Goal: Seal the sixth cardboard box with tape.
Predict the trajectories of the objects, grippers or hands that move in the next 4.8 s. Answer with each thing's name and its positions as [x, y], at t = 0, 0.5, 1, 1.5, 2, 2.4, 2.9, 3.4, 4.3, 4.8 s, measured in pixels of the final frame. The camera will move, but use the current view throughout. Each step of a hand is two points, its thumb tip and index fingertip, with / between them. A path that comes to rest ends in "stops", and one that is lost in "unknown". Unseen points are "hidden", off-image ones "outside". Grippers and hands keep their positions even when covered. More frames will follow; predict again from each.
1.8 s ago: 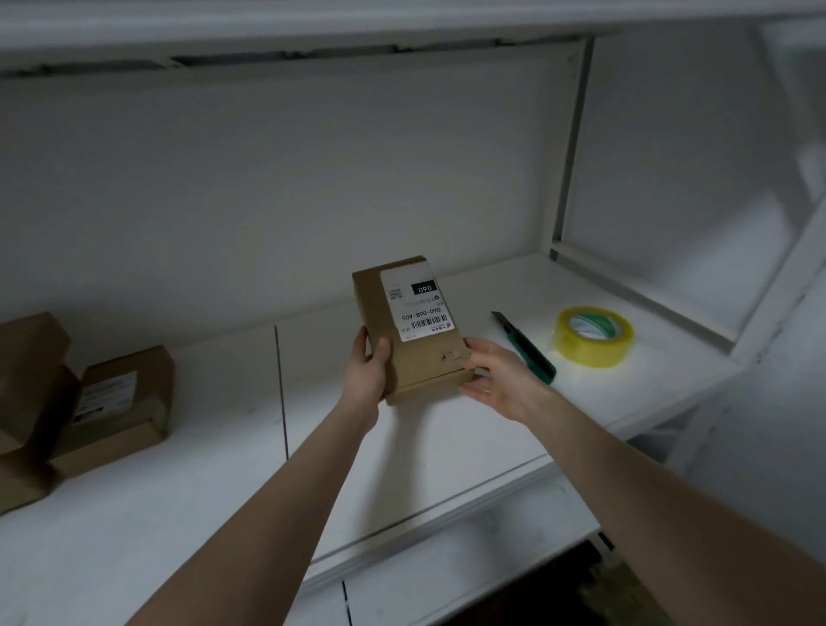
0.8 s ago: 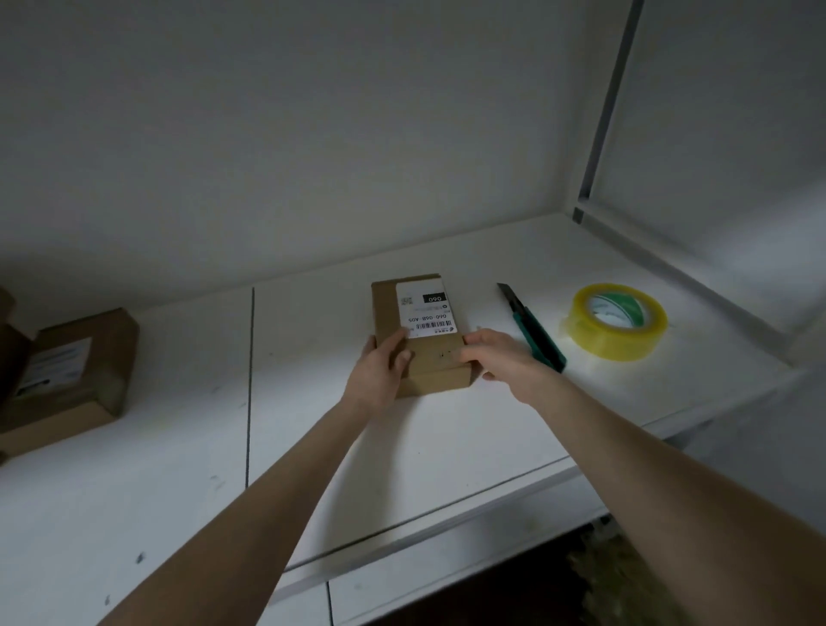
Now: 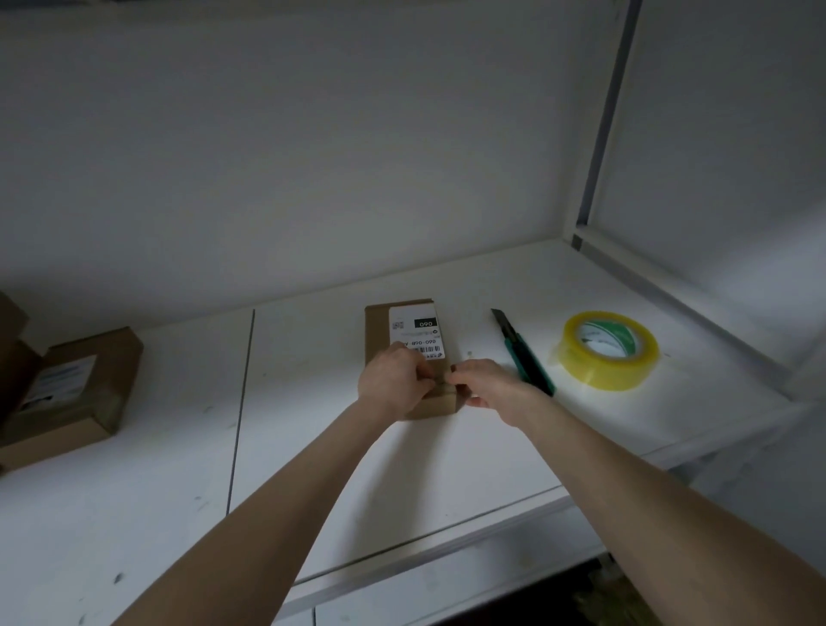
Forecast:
small cardboard box with white label: [409, 354] [408, 356] [408, 356] [408, 357] [408, 357] [407, 356] [403, 356] [402, 356] [394, 355] [356, 341]
left hand: [430, 376]/[432, 370] [424, 373]/[424, 375] [425, 368]/[416, 368] [433, 367]/[437, 381] [440, 380]/[439, 379] [439, 371]/[437, 372] [417, 374]/[419, 361] [417, 405]/[425, 385] [398, 403]/[387, 348] [363, 376]/[348, 335]
right hand: [446, 380]/[445, 380] [446, 384]/[442, 381] [448, 381]/[441, 377] [446, 381]/[444, 380] [447, 380]/[445, 382] [444, 378]/[442, 378] [437, 378]/[440, 383] [441, 376]/[441, 380] [433, 362]/[431, 365] [454, 341]/[457, 317]

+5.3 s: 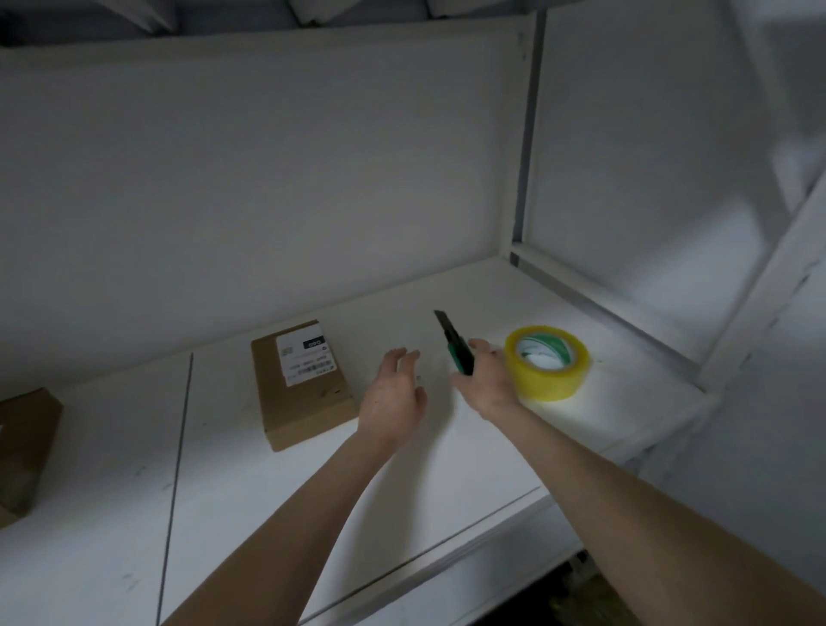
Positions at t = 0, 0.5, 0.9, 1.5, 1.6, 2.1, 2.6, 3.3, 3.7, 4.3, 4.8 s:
yellow roll of clear tape: [546, 361] [542, 360] [480, 370] [483, 372] [475, 370] [506, 364] [498, 374] [511, 368] [509, 350] [491, 360] [489, 364]
green utility knife: [461, 351] [579, 326] [562, 341] [622, 406] [622, 406] [622, 406] [622, 406] [622, 406] [622, 406] [622, 406] [579, 370]
left hand: [417, 385]/[414, 345] [510, 367]/[505, 349] [433, 379]/[436, 372] [424, 385]/[435, 389] [419, 366]/[431, 370] [404, 324]/[411, 330] [415, 314]/[410, 320] [362, 311]/[363, 319] [340, 317]/[342, 324] [340, 376]/[342, 385] [349, 377]/[347, 383]
right hand: [452, 375]/[468, 344] [561, 341]/[568, 333] [549, 360]/[556, 347] [472, 403]/[477, 383] [466, 387]/[474, 371] [461, 350]/[490, 353] [461, 343]/[482, 352] [480, 325]/[501, 342] [470, 335]/[493, 337] [447, 382]/[469, 352] [543, 367]/[551, 356]

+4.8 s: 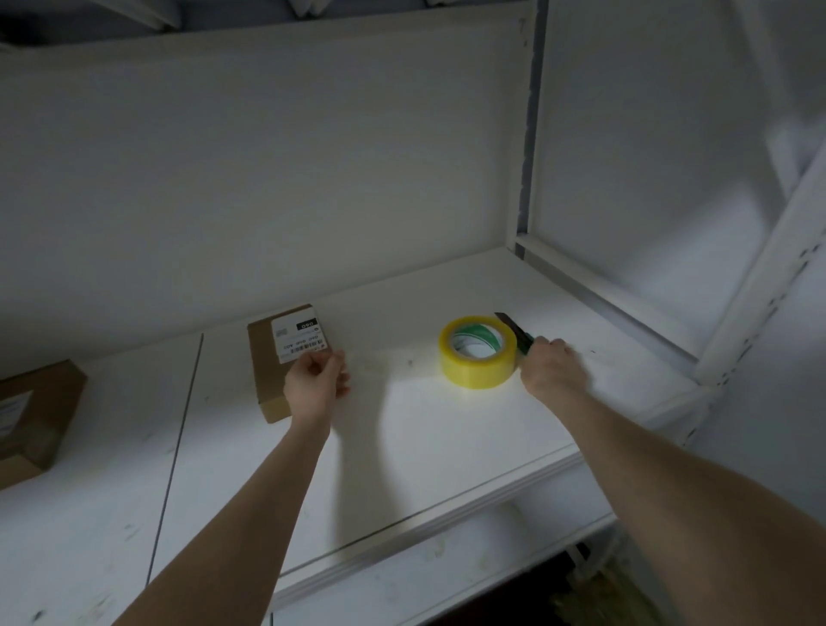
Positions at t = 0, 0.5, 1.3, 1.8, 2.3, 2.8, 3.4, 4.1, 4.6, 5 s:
green utility knife: [529, 346] [507, 356] [454, 459] [453, 446] [463, 439] [468, 435] [476, 423] [486, 403] [458, 368] [450, 360]
left hand: [337, 357]/[334, 363] [334, 375]/[329, 386] [337, 386]/[335, 396] [353, 379]/[349, 390] [343, 378]/[340, 384] [336, 354]/[336, 360] [325, 319]/[322, 327] [398, 267]/[394, 276] [392, 282]/[386, 292] [393, 285]/[387, 295]
right hand: [531, 355]/[542, 345] [487, 329]/[507, 327] [458, 406]/[444, 376] [459, 401]/[445, 380] [448, 399]/[440, 349] [453, 397]/[435, 347] [453, 389]/[437, 356] [457, 379]/[439, 349] [470, 368]/[443, 343] [473, 368]/[449, 347]

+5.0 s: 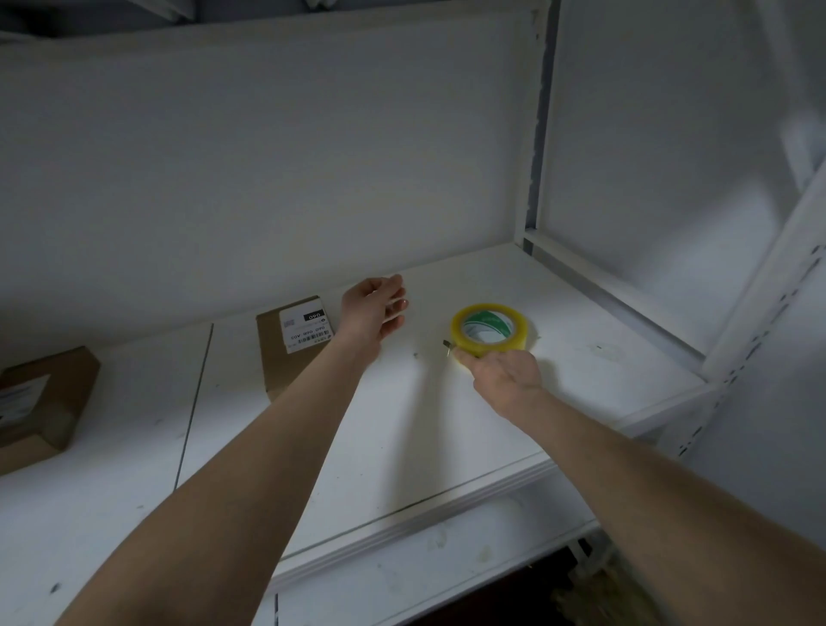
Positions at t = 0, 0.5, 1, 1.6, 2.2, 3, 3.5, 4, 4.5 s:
green utility knife: [456, 351] [500, 367] [514, 381] [522, 381] stops
cut strip of clear tape: [422, 314] [420, 317] [428, 318] [429, 314] [388, 291] [311, 314] [300, 345] [307, 352] [316, 362]
left hand: [400, 276]/[394, 286] [403, 281]/[395, 291] [411, 280]/[404, 288] [416, 276]/[408, 285] [379, 243]/[375, 253] [267, 314]/[263, 322] [258, 357]/[257, 363] [267, 354]/[264, 364] [278, 360]/[255, 364]
right hand: [478, 361]/[454, 340] [496, 373]/[463, 336] [499, 384]/[472, 345] [502, 368]/[492, 346] [403, 300]/[400, 342] [349, 301]/[357, 308] [332, 333]/[343, 339] [343, 335]/[354, 342] [350, 350]/[370, 353]

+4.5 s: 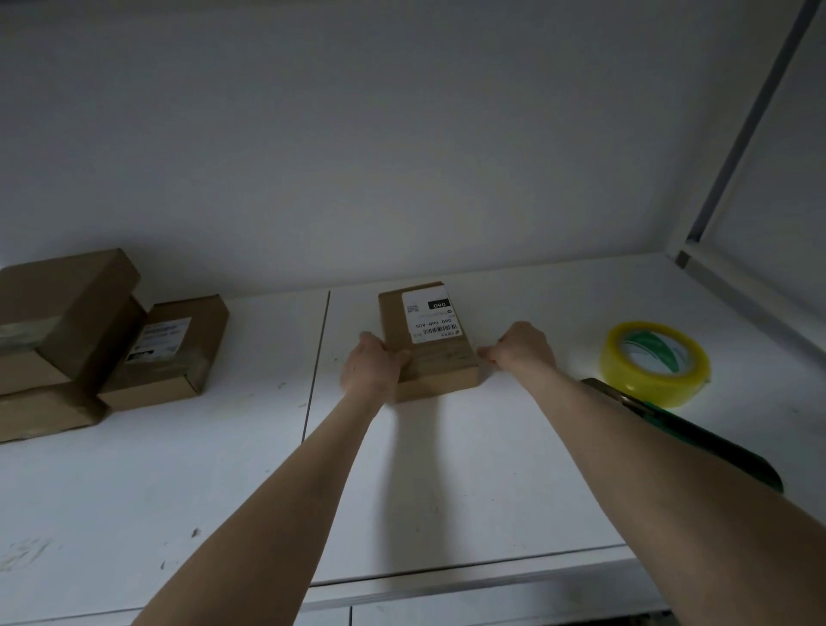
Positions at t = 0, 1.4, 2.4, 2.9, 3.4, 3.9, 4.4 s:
left hand: [405, 349]/[380, 347] [417, 361]/[401, 334] [454, 406]/[442, 349] [445, 401]/[443, 348] [437, 396]/[418, 328] [452, 406]/[438, 345] [437, 388]/[420, 339]
right hand: [476, 351]/[495, 357] [442, 362]/[455, 357] [449, 396]/[452, 345] [442, 400]/[453, 350] [461, 391]/[473, 329] [446, 402]/[452, 351] [442, 395]/[463, 346]

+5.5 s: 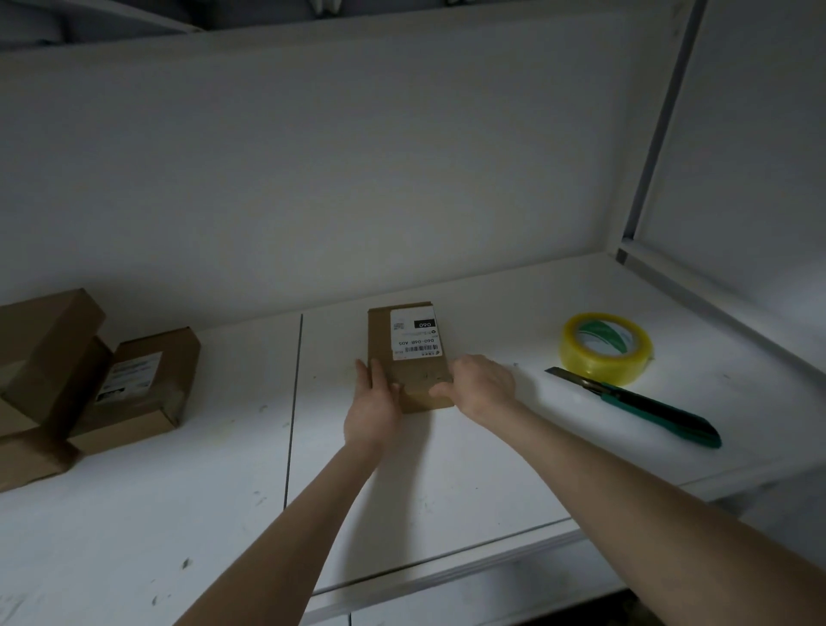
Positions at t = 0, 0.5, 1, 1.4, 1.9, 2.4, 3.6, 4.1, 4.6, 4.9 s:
small cardboard box with white label: [409, 356] [407, 357] [407, 357] [407, 357] [407, 357] [407, 357] [407, 357] [407, 357] [419, 354] [429, 347]
yellow roll of clear tape: [605, 347] [605, 347] [605, 347] [605, 347] [595, 341] [540, 341] [510, 366] [506, 370] [507, 369] [526, 367]
green utility knife: [638, 405] [628, 397] [671, 329] [689, 360] [679, 355] [666, 348] stops
left hand: [391, 380]/[372, 356] [497, 367]/[497, 330] [528, 356]/[518, 326] [575, 363]/[547, 341] [544, 327]/[551, 329] [443, 297]/[450, 299] [350, 369]/[351, 372] [360, 377]/[367, 388] [399, 369]/[394, 380] [402, 330]/[397, 361]
right hand: [433, 380]/[453, 378] [603, 400]/[637, 382] [650, 341]/[664, 327] [666, 357]/[684, 350] [584, 351]/[593, 344] [494, 316]/[535, 321] [439, 354]/[474, 333] [439, 363]/[466, 335] [445, 365]/[463, 336] [461, 351]/[491, 345]

